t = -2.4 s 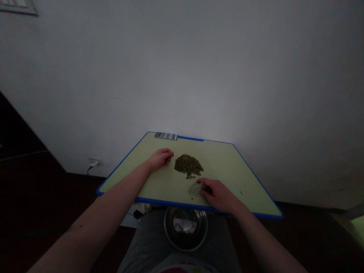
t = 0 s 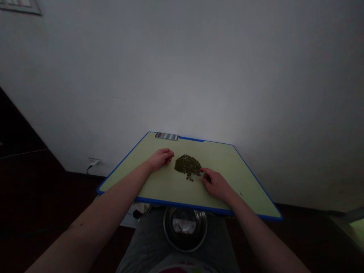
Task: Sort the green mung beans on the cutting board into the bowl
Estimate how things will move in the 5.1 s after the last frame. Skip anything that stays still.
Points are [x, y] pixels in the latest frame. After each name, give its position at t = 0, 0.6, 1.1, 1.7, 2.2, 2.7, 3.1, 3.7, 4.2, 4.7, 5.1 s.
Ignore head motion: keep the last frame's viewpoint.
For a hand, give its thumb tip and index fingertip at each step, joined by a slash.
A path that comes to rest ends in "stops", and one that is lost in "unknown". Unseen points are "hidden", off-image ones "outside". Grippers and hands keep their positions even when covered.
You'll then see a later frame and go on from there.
clear plastic scraper: [197, 177] [200, 182] [200, 178] [201, 178] [200, 177] [198, 179] [198, 179] [197, 179] [200, 182] [197, 182] [197, 185]
right hand: [204, 179]/[199, 171] [206, 186]/[202, 177] [207, 181]/[203, 173] [207, 181]/[203, 173] [206, 179]/[202, 171] [206, 182]/[200, 173] [206, 183]/[201, 174] [205, 183]/[200, 174] [207, 187]/[203, 179] [204, 186]/[198, 177] [205, 190]/[199, 180]

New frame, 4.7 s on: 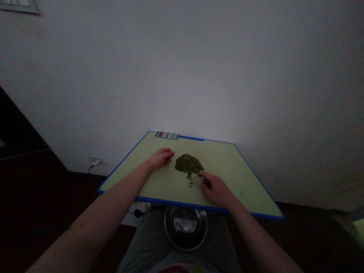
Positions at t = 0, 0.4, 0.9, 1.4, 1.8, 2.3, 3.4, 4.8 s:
clear plastic scraper: [197, 180] [197, 184] [196, 190] [195, 195] [196, 190] [194, 192] [198, 184] [193, 195]
right hand: [204, 184]/[198, 176] [205, 189]/[199, 179] [206, 192]/[198, 184] [207, 199]/[197, 189] [206, 194]/[198, 185] [203, 196]/[194, 184] [206, 188]/[199, 179] [200, 195]/[192, 185]

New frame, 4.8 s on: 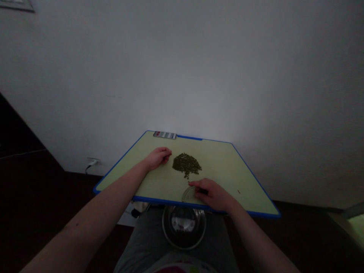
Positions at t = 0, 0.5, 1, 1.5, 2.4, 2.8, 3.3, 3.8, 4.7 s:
clear plastic scraper: [189, 194] [191, 192] [198, 178] [193, 183] [190, 194] [191, 195] [196, 179] [194, 179] [191, 194]
right hand: [197, 195]/[189, 185] [199, 193]/[192, 183] [205, 183]/[200, 173] [201, 187]/[194, 176] [199, 196]/[191, 185] [201, 196]/[192, 186] [205, 184]/[198, 175] [201, 183]/[195, 173] [200, 197]/[192, 187]

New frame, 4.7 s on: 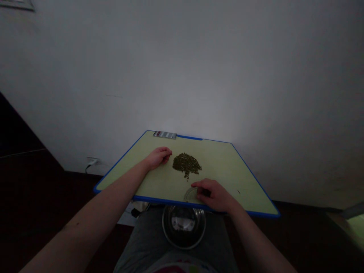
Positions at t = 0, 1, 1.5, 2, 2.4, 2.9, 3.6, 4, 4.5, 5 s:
clear plastic scraper: [191, 194] [196, 179] [194, 178] [191, 187] [190, 191] [191, 195] [195, 179] [197, 177] [195, 177] [194, 179]
right hand: [200, 196]/[192, 187] [203, 183]/[197, 174] [201, 182]/[195, 172] [199, 191]/[192, 180] [199, 195]/[192, 184] [200, 197]/[191, 187] [203, 184]/[197, 174] [202, 181]/[199, 171] [201, 182]/[196, 171] [200, 184]/[196, 174]

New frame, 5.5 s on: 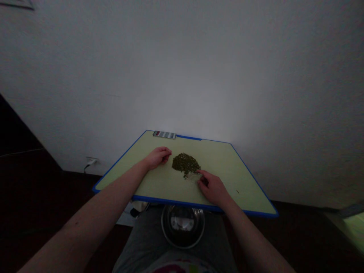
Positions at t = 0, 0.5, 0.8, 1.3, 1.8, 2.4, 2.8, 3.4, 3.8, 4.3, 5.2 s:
clear plastic scraper: [195, 177] [194, 177] [192, 179] [193, 178] [188, 185] [190, 194] [189, 183] [197, 177] [191, 180] [198, 177] [196, 177]
right hand: [200, 181]/[196, 172] [200, 182]/[195, 171] [198, 184]/[194, 173] [199, 183]/[193, 172] [196, 188]/[189, 177] [198, 196]/[190, 186] [196, 188]/[191, 177] [203, 181]/[199, 170] [197, 185]/[192, 173] [203, 180]/[200, 169] [202, 181]/[198, 171]

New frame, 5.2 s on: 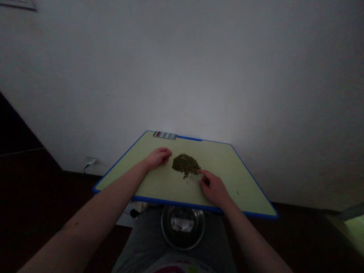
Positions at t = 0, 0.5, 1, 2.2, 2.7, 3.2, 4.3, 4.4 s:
clear plastic scraper: [196, 178] [190, 183] [188, 191] [192, 179] [191, 180] [189, 176] [189, 189] [189, 191]
right hand: [202, 182]/[198, 171] [198, 187]/[191, 177] [196, 193]/[189, 183] [197, 184]/[193, 173] [198, 183]/[194, 173] [195, 180]/[189, 170] [198, 190]/[188, 181] [198, 193]/[189, 183]

